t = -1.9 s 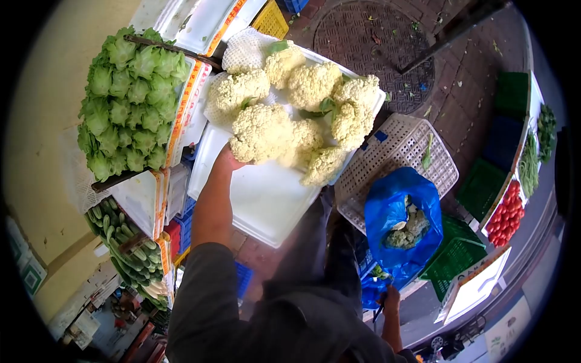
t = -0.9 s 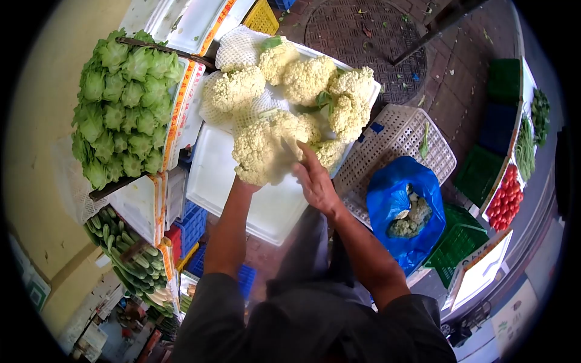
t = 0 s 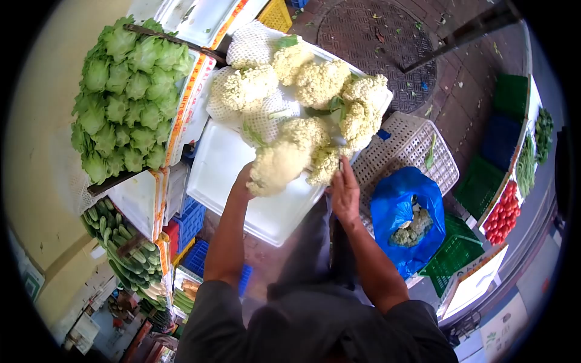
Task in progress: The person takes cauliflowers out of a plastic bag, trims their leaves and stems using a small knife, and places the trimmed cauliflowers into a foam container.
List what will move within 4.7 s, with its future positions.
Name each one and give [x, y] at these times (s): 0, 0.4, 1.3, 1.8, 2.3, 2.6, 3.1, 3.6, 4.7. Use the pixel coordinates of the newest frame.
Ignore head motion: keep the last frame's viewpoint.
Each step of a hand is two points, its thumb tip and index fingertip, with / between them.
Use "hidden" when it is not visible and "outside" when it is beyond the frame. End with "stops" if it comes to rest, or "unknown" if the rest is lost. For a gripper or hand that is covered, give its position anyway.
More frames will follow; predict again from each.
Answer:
large cauliflower: [277, 168] [274, 167] [267, 163] [269, 121] [274, 126] stops
small blue-handled knife: [341, 166] [343, 158] [315, 110] [348, 177] [398, 261] [403, 305] [367, 319] [364, 315] [390, 304]
small green leaf scrap: [317, 112] [317, 112] [310, 112] [342, 169] [376, 253] [390, 300] hidden hidden hidden
left hand: [262, 158]/[275, 154] [261, 161]/[268, 157] [254, 164]/[262, 162] [247, 126]/[262, 124] [240, 153]/[241, 158] [388, 236]/[387, 231] [415, 224]/[414, 209] [418, 200]/[413, 194] [394, 208]/[391, 205]
right hand: [334, 175]/[339, 157] [341, 168]/[345, 152] [307, 110]/[309, 110] [338, 172]/[338, 172] [392, 262]/[391, 262] [400, 304]/[398, 305] [388, 310]/[376, 308] [378, 302]/[373, 302] [404, 288]/[400, 285]

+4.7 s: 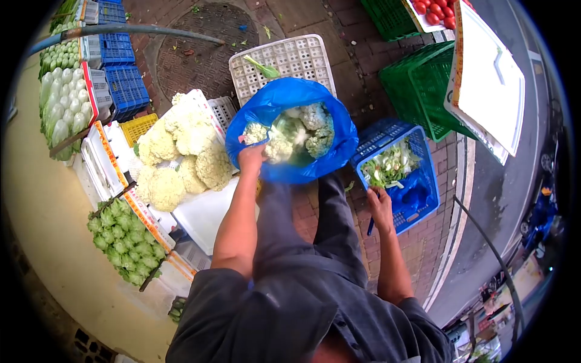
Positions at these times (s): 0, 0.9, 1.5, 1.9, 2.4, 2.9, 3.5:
cauliflower with pale green stalks: [282, 143] [272, 152] [275, 138] [324, 189] [355, 231] [360, 238] [369, 242]
small blue-handled knife: [372, 221] [283, 198] [321, 207] [362, 217] [379, 258] [383, 255] [394, 255]
left hand: [264, 144]/[263, 145] [259, 144]/[261, 152] [255, 142]/[248, 124] [299, 175]/[309, 155] [356, 207]/[362, 205] [364, 216]/[367, 215] [378, 220]/[378, 220]
right hand: [369, 190]/[367, 190] [268, 165]/[272, 162] [283, 185]/[286, 171] [367, 229]/[377, 199] [377, 266]/[390, 231] [386, 263]/[395, 236] [400, 256]/[401, 239]

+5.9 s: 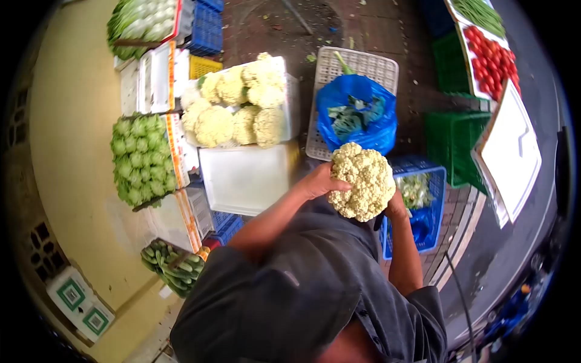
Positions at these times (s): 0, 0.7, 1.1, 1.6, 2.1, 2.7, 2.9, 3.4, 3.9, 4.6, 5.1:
cauliflower with pale green stalks: [360, 181] [234, 120] [235, 121] [236, 116] [238, 117] stops
cream-white cauliflower: hidden hidden hidden hidden hidden hidden hidden hidden hidden [351, 97] [363, 157]
small blue-handled knife: hidden [379, 228] [369, 220] [369, 221] [368, 182] [365, 139] [377, 168] [379, 165] [384, 189] [390, 182] [375, 169]
left hand: [349, 186]/[352, 163] [233, 125]/[226, 121] [234, 123]/[226, 121] [237, 116]/[227, 113] [239, 115]/[224, 110] [339, 125]/[341, 123] [354, 118]/[349, 123] [328, 82]/[334, 84] [364, 90]/[360, 76] [360, 90]/[351, 89] [368, 141]/[366, 148]
right hand: [380, 181]/[374, 180] [371, 198]/[372, 205] [361, 189]/[364, 193] [363, 189]/[366, 195] [362, 186]/[364, 191] [363, 143]/[364, 138] [374, 154]/[385, 153] [377, 148]/[385, 144] [385, 165]/[387, 162] [390, 174]/[389, 172] [379, 178]/[391, 151]

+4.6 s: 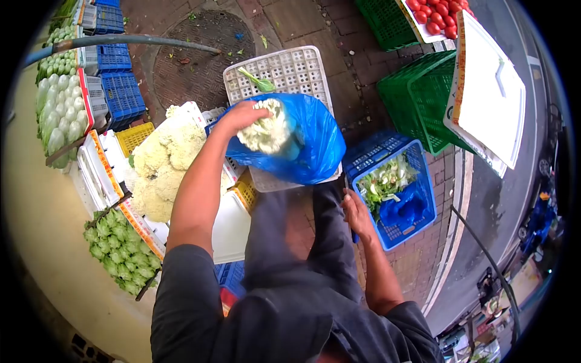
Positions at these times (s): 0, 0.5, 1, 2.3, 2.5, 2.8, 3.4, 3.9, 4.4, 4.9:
cream-white cauliflower: [265, 126] [300, 203] [320, 243] [338, 262] [347, 257] [370, 239] [320, 219] [248, 224] [217, 225] [123, 208]
small blue-handled knife: [350, 207] [312, 226] [330, 264] [387, 264] [387, 277] [389, 263] [324, 252] [311, 224] [270, 208] [242, 197]
left hand: [270, 115]/[263, 114] [297, 184]/[302, 188] [330, 226]/[330, 226] [352, 248]/[345, 248] [358, 242]/[353, 241] [371, 237]/[365, 217] [285, 231]/[286, 201] [216, 232]/[226, 201] [195, 235]/[195, 209] [116, 218]/[119, 214]
right hand: [345, 199]/[345, 193] [322, 232]/[326, 196] [337, 272]/[344, 237] [387, 272]/[391, 254] [401, 258]/[396, 247] [398, 241]/[388, 233] [343, 194]/[322, 184] [314, 187]/[300, 180] [267, 217]/[272, 197] [239, 201]/[249, 189]

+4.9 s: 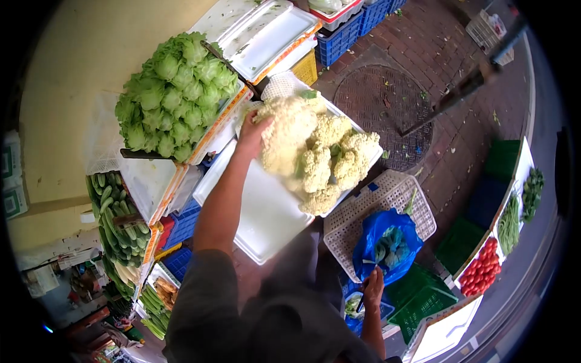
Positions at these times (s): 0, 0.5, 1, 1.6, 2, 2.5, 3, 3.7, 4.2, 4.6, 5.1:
cream-white cauliflower: [286, 124] [262, 93] [263, 91] [263, 89] [288, 111] [401, 285] [414, 339] [409, 345] [403, 350] [397, 348] outside
small blue-handled knife: [370, 268] [366, 260] [367, 265] [356, 264] [353, 195] [405, 303] [406, 349] [407, 356] outside outside outside
left hand: [272, 118]/[263, 111] [254, 94]/[243, 90] [258, 93]/[249, 96] [258, 89]/[251, 86] [266, 120]/[267, 109] [381, 302]/[388, 265] [403, 350]/[414, 323] [406, 353]/[411, 332] [405, 355]/[407, 338] [404, 350]/[404, 336] outside/[398, 357]
right hand: [374, 271]/[374, 266] [361, 263]/[361, 264] [369, 262]/[362, 267] [357, 254]/[351, 258] [351, 209]/[358, 195] [401, 313]/[421, 297] [398, 353]/[412, 347] [399, 361]/[412, 355] outside/[408, 362] outside/[398, 362] outside

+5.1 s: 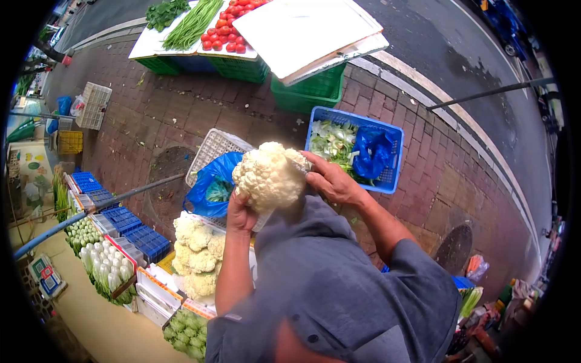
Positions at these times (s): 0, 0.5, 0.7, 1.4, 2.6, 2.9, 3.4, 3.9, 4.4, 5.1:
cream-white cauliflower: [271, 177] [266, 177] [265, 177] [268, 177] [277, 185] [278, 187] [278, 188] [274, 189] [273, 186] [275, 185]
small blue-handled knife: [302, 165] [298, 163] [300, 163] [317, 152] [287, 179] [294, 170] [301, 177] [295, 180] [296, 179] [283, 189]
left hand: [244, 194]/[254, 171] [242, 194]/[250, 172] [242, 195]/[247, 173] [252, 186]/[250, 170] [276, 200]/[269, 188] [277, 203]/[269, 189] [277, 208]/[268, 188] [275, 211]/[265, 190] [272, 208]/[263, 193] [273, 206]/[265, 189]
right hand: [310, 176]/[302, 154] [307, 173]/[298, 152] [306, 171]/[300, 150] [317, 163]/[312, 148] [298, 185]/[294, 161] [302, 178]/[294, 160] [303, 186]/[295, 165] [300, 190]/[291, 174] [299, 187]/[290, 172] [291, 196]/[281, 178]

